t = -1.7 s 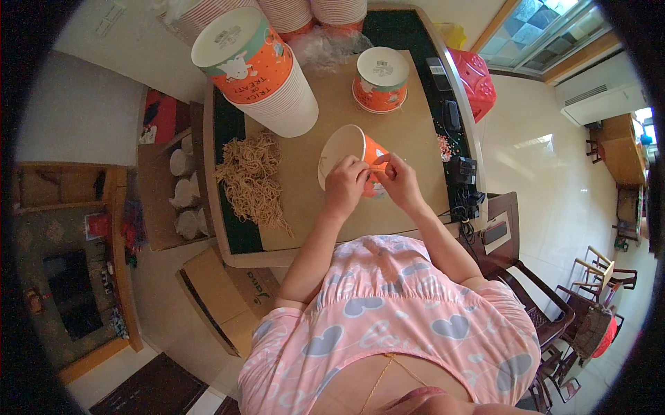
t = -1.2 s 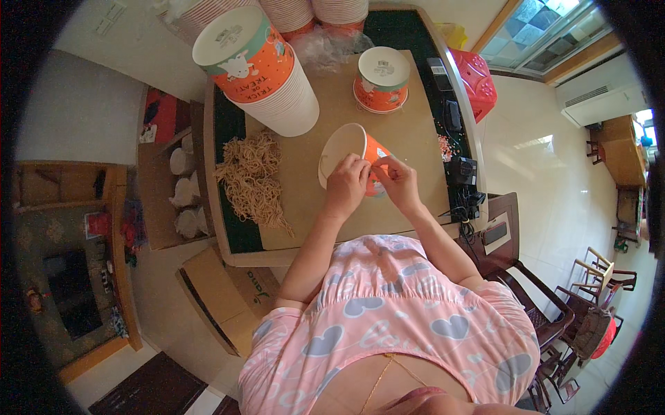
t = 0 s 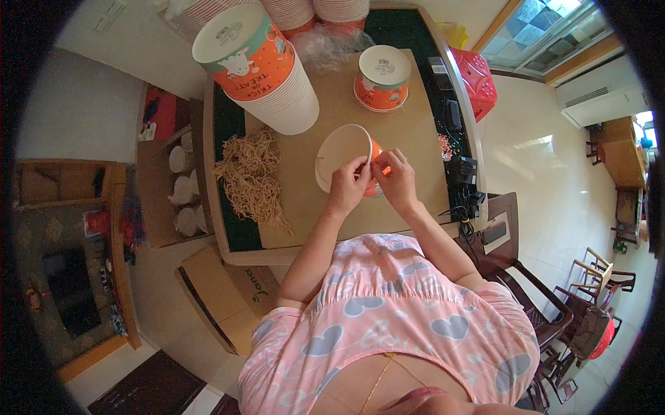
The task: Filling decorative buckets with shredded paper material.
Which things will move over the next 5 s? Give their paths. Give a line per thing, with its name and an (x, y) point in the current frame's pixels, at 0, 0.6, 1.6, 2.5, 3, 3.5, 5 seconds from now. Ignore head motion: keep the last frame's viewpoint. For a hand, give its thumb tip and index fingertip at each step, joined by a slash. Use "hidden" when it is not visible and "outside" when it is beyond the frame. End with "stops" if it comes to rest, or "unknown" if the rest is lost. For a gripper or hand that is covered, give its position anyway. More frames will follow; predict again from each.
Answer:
orange Halloween paper bucket: (349, 157) (352, 171) (367, 175) (359, 174) (358, 175) (354, 177) (344, 180)
piece of tan twine: (371, 162) (389, 166) (390, 179) (384, 180) (384, 175) (385, 172) (379, 178)
left hand: (365, 167)/(368, 159) (380, 168)/(378, 167) (385, 174)/(389, 179) (380, 173)/(383, 181) (385, 173)/(384, 177) (385, 171)/(386, 171) (378, 180)/(374, 180)
right hand: (375, 167)/(380, 162) (392, 169)/(393, 161) (395, 181)/(396, 178) (390, 185)/(388, 182) (388, 186)/(386, 182) (389, 172)/(390, 170) (382, 180)/(385, 160)

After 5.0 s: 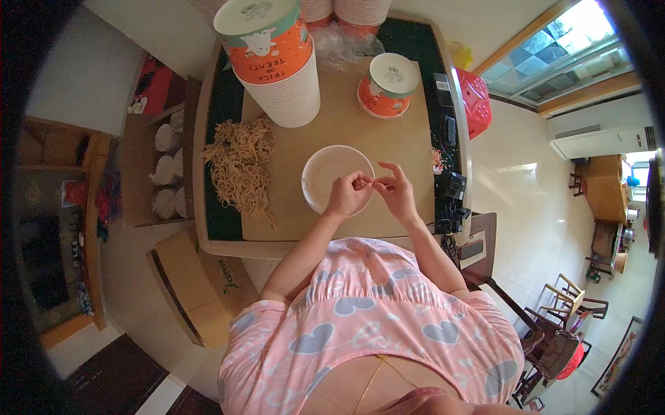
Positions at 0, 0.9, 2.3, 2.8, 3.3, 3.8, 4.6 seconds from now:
right hand: (376, 185)/(381, 166) (379, 189)/(379, 179) (377, 194)/(378, 192) (376, 184)/(378, 187) (367, 183)/(366, 182) stops

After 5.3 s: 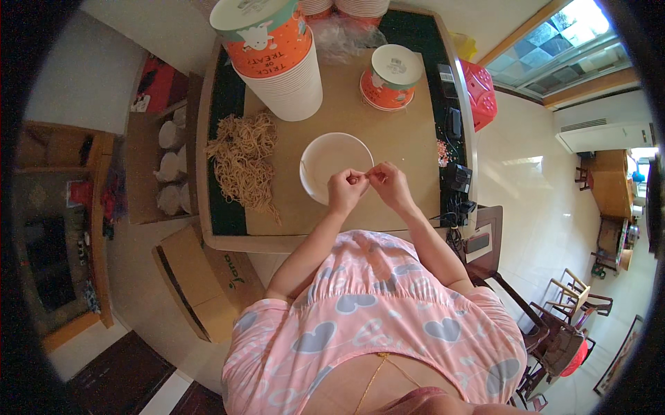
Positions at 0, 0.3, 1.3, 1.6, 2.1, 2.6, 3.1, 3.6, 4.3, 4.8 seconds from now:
left hand: (363, 178)/(361, 179) (358, 174)/(357, 175) (357, 176)/(357, 177) (358, 177)/(356, 177) (357, 177)/(355, 176) (357, 173)/(356, 178) (356, 179)/(352, 181) (352, 179)/(351, 182) (369, 191)/(364, 192) (368, 189)/(369, 191)

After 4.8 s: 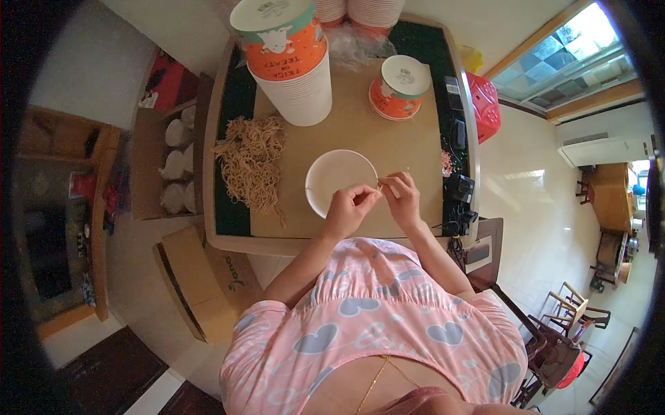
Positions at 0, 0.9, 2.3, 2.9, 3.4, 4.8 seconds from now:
orange Halloween paper bucket: (342, 184) (361, 214) (400, 88) stops
orange Halloween paper bucket: (279, 37) (279, 37) (279, 37) (278, 35) outside hidden
nested orange Halloween paper buckets: hidden hidden hidden hidden (286, 49) (397, 199)
left hand: (374, 195)/(375, 197) (332, 203)/(334, 208) (350, 152)/(353, 131) (220, 42)/(214, 37) (112, 13)/outside (331, 182)/(337, 176)
right hand: (384, 186)/(384, 182) (384, 193)/(383, 196) (450, 75)/(447, 68) (335, 45)/(322, 14) outside (407, 154)/(406, 145)

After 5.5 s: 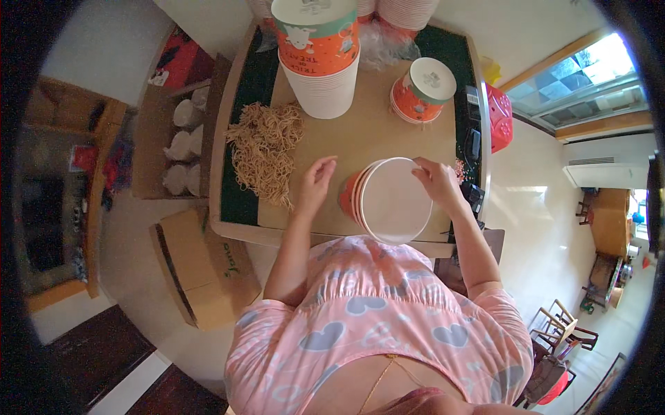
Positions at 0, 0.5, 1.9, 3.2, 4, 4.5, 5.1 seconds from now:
orange Halloween paper bucket: (350, 197) (352, 221) (382, 193) (388, 191) stops
orange Halloween paper bucket: (359, 197) (374, 206) (353, 128) stops
nested orange Halloween paper buckets: (395, 200) (425, 203) (382, 35) (314, 31) stops
piece of tan twine: hidden hidden hidden hidden hidden (319, 196) (359, 206)
left hand: (331, 164)/(333, 159) (358, 184)/(352, 175) (251, 21)/outside (279, 153)/(277, 150) (287, 150)/(286, 148) (334, 210)/(332, 207) (358, 223)/(354, 223)
right hand: (416, 171)/(415, 163) (449, 163)/(449, 157) (437, 37)/(462, 15) (415, 177)/(415, 163) (435, 173)/(435, 163) (346, 215)/(340, 213) (367, 209)/(361, 212)

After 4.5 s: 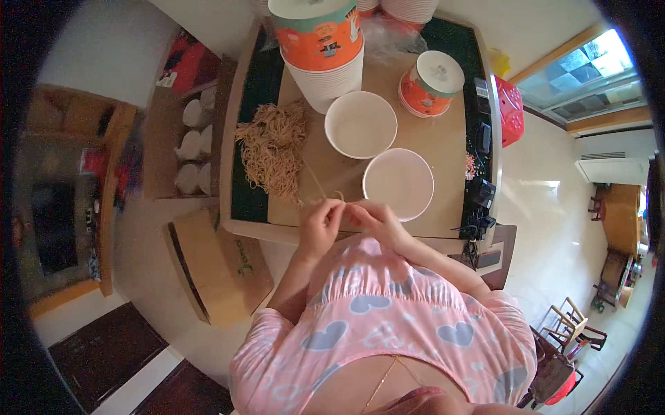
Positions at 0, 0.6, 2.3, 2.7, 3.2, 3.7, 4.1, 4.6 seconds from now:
orange Halloween paper bucket: (398, 185) (398, 185) (398, 185) (398, 185) (398, 185) (366, 198) (357, 200) (358, 200)
piece of tan twine: (326, 194) (366, 204) (429, 193) (424, 192) (435, 198) stops
left hand: (341, 208)/(340, 205) (366, 221)/(361, 221) (423, 195)/(423, 192) (419, 194)/(417, 192) (417, 180)/(416, 174) (404, 211)/(395, 190) (377, 220)/(373, 189) (378, 218)/(374, 190)
right hand: (353, 213)/(347, 211) (374, 206)/(368, 210) (430, 196)/(433, 194) (428, 196)/(429, 192) (435, 169)/(434, 169) (404, 193)/(405, 190) (388, 199)/(389, 192) (387, 198)/(388, 192)

